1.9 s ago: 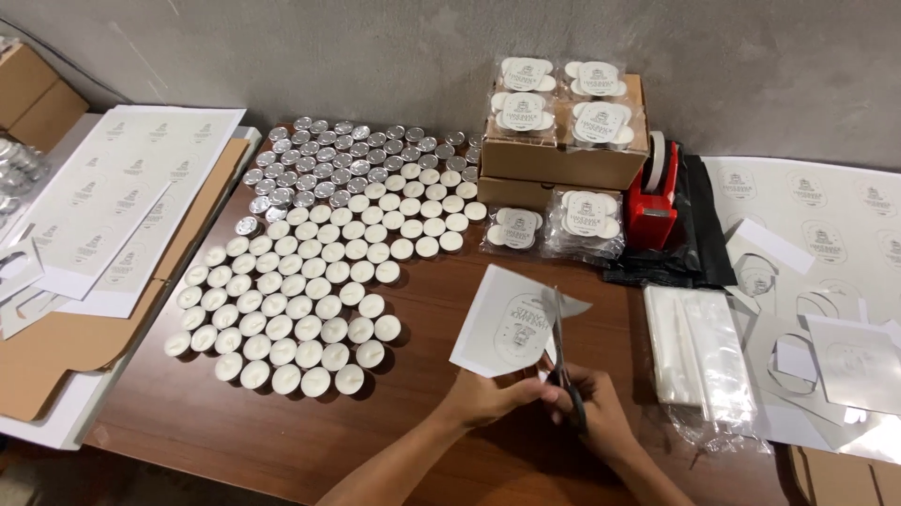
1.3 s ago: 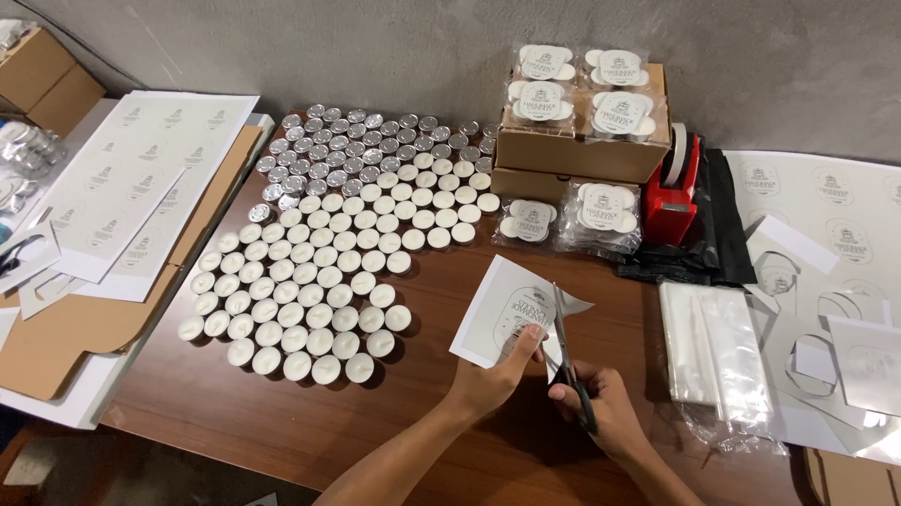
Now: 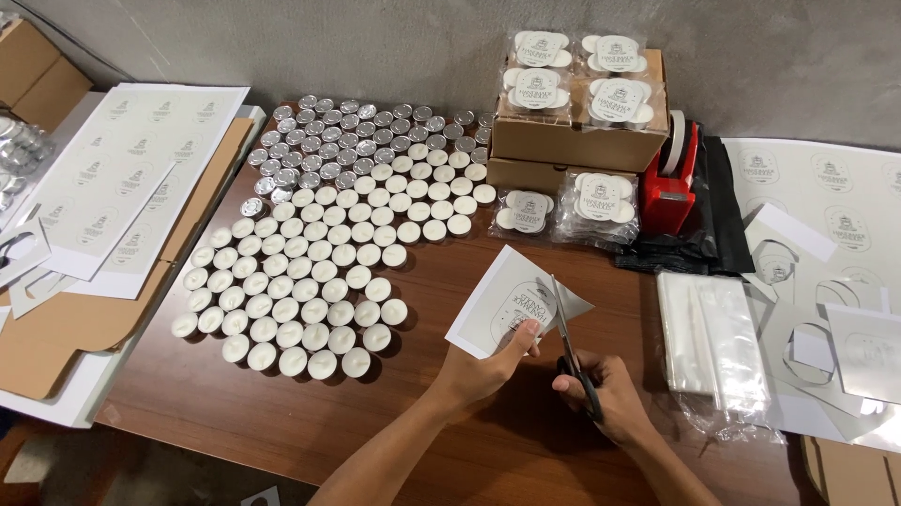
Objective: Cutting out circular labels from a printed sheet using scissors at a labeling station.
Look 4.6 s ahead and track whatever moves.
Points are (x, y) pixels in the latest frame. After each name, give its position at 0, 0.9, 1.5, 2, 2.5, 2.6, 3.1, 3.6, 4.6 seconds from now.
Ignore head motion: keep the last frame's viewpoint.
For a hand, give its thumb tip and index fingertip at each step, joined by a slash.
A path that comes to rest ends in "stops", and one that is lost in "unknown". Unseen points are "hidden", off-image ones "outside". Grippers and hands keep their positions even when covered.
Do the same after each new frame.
left hand: (536, 323)/(537, 346) (532, 327)/(527, 355) (528, 330)/(519, 356) (530, 330)/(531, 334) (529, 328)/(526, 350) (528, 328)/(525, 355) (530, 329)/(523, 357) (526, 328)/(515, 362) (522, 338)/(521, 344)

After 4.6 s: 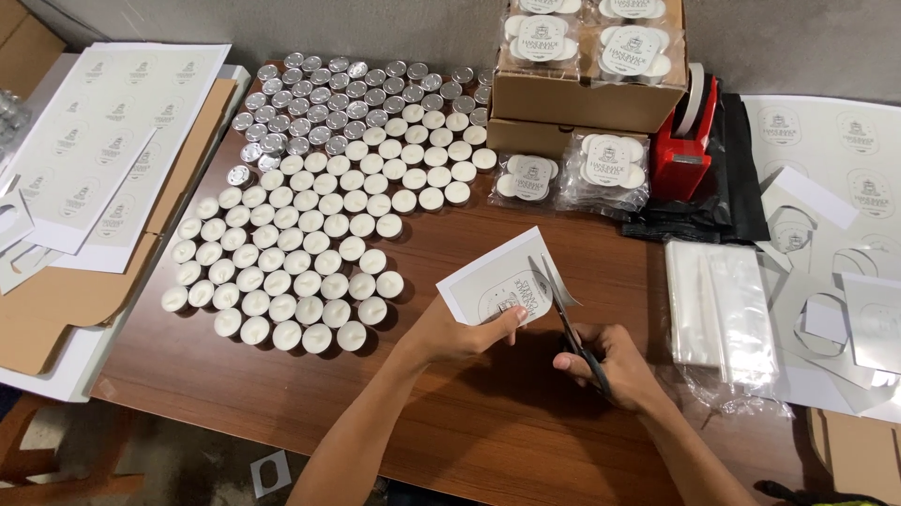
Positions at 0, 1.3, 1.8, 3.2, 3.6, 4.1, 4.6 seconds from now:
paper piece with one printed label: (507, 288) (512, 279) (512, 275) (514, 277) (512, 277) (510, 277) (520, 274)
left hand: (525, 312)/(524, 318) (550, 302)/(546, 312) (543, 298)/(542, 303) (543, 302)/(537, 309) (537, 303)/(529, 312) (535, 308)/(526, 311) (548, 307)/(548, 320)
right hand: (549, 359)/(574, 373) (538, 359)/(539, 355) (541, 359)/(564, 373) (542, 358)/(564, 372) (538, 359)/(570, 375) (537, 358)/(570, 374) (539, 356)/(551, 366)

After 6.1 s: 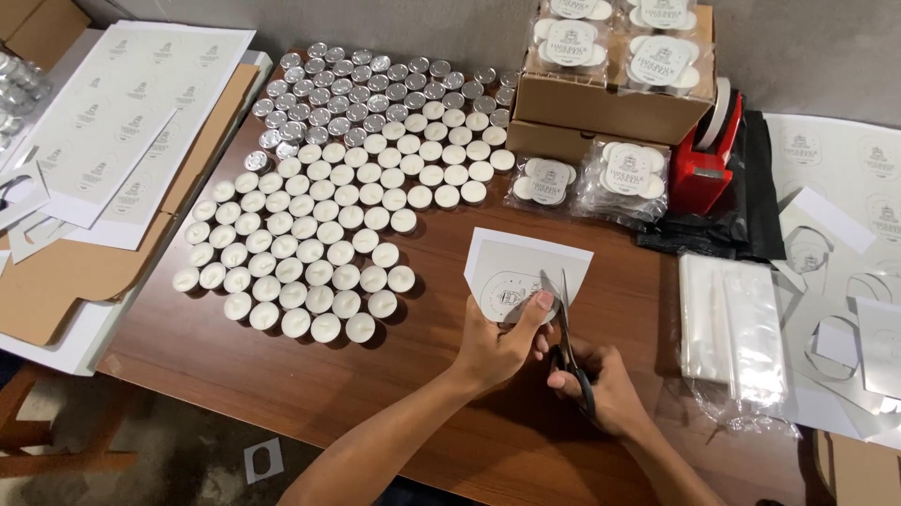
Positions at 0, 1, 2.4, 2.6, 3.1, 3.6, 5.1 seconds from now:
left hand: (549, 297)/(552, 306) (551, 299)/(553, 320) (551, 303)/(547, 313) (551, 304)/(546, 313) (549, 305)/(542, 317) (545, 308)/(538, 314) (548, 296)/(543, 326)
right hand: (545, 376)/(549, 374) (543, 373)/(546, 373) (546, 374)/(579, 383) stops

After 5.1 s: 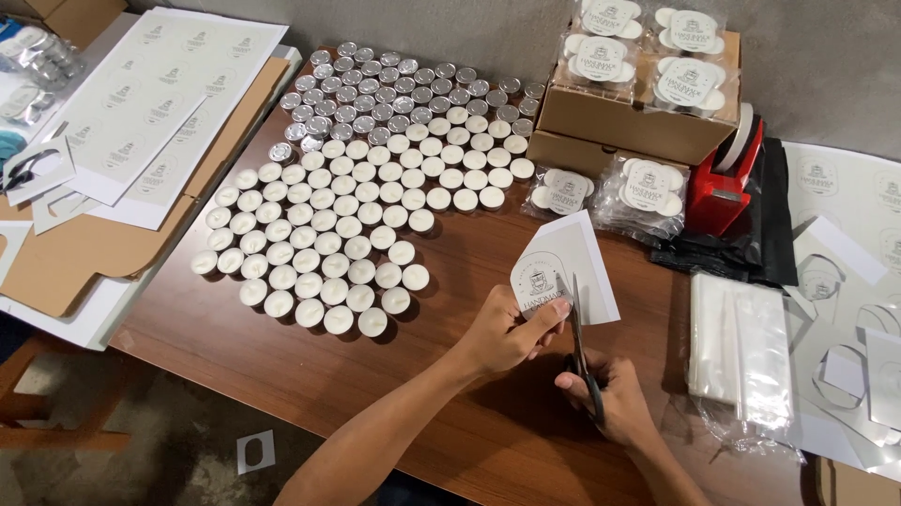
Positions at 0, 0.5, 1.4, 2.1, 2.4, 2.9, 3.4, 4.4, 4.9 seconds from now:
paper piece with one printed label: (545, 278) (545, 282) (545, 283) (551, 289) (552, 289) (542, 298) (543, 302) (549, 308) (550, 314)
left hand: (566, 304)/(559, 334) (564, 308)/(550, 340) (562, 305)/(546, 341) (570, 314)/(554, 347) (572, 314)/(555, 346) (551, 290)/(555, 312) (557, 296)/(549, 324) (562, 302)/(557, 331) (566, 307)/(559, 338)

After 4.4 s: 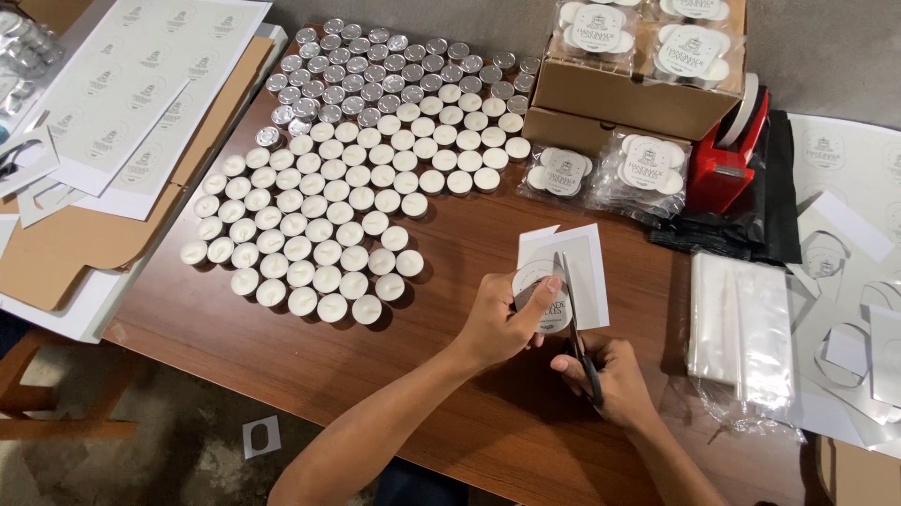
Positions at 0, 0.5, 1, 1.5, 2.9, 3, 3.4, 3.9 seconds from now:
paper piece with one printed label: (545, 291) (547, 298) (549, 303) (541, 302) (533, 305) stops
left hand: (559, 285)/(553, 314) (562, 290)/(556, 322) (566, 295)/(556, 328) (559, 292)/(548, 326) (554, 295)/(532, 330) stops

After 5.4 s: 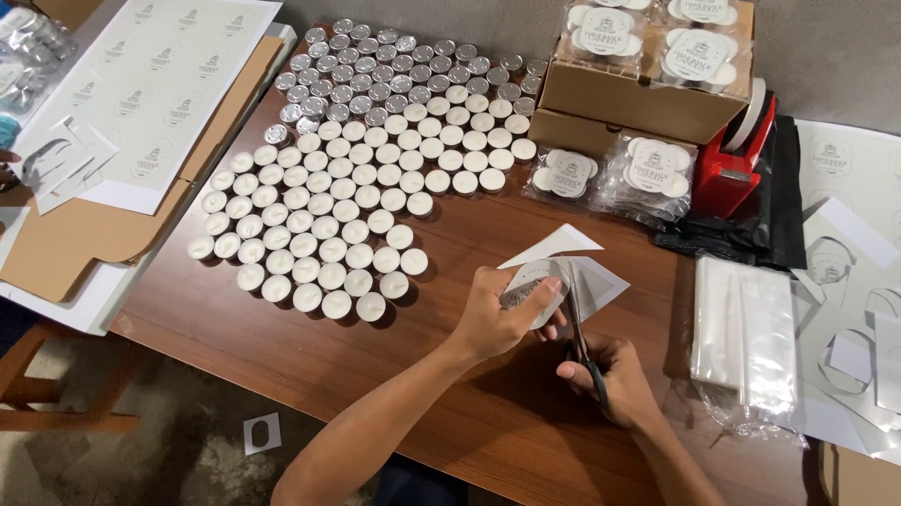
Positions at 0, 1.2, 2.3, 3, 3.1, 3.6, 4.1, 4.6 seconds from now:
left hand: (558, 284)/(562, 305) (560, 290)/(556, 312) (555, 292)/(540, 318) (537, 284)/(575, 282) (560, 293)/(577, 286) (559, 279)/(563, 294) (558, 280)/(560, 293) (550, 287)/(549, 296)
right hand: (555, 367)/(583, 381) (556, 365)/(594, 381) (554, 364)/(590, 383) (560, 354)/(576, 370) (559, 352)/(569, 366) (557, 354)/(587, 379) stops

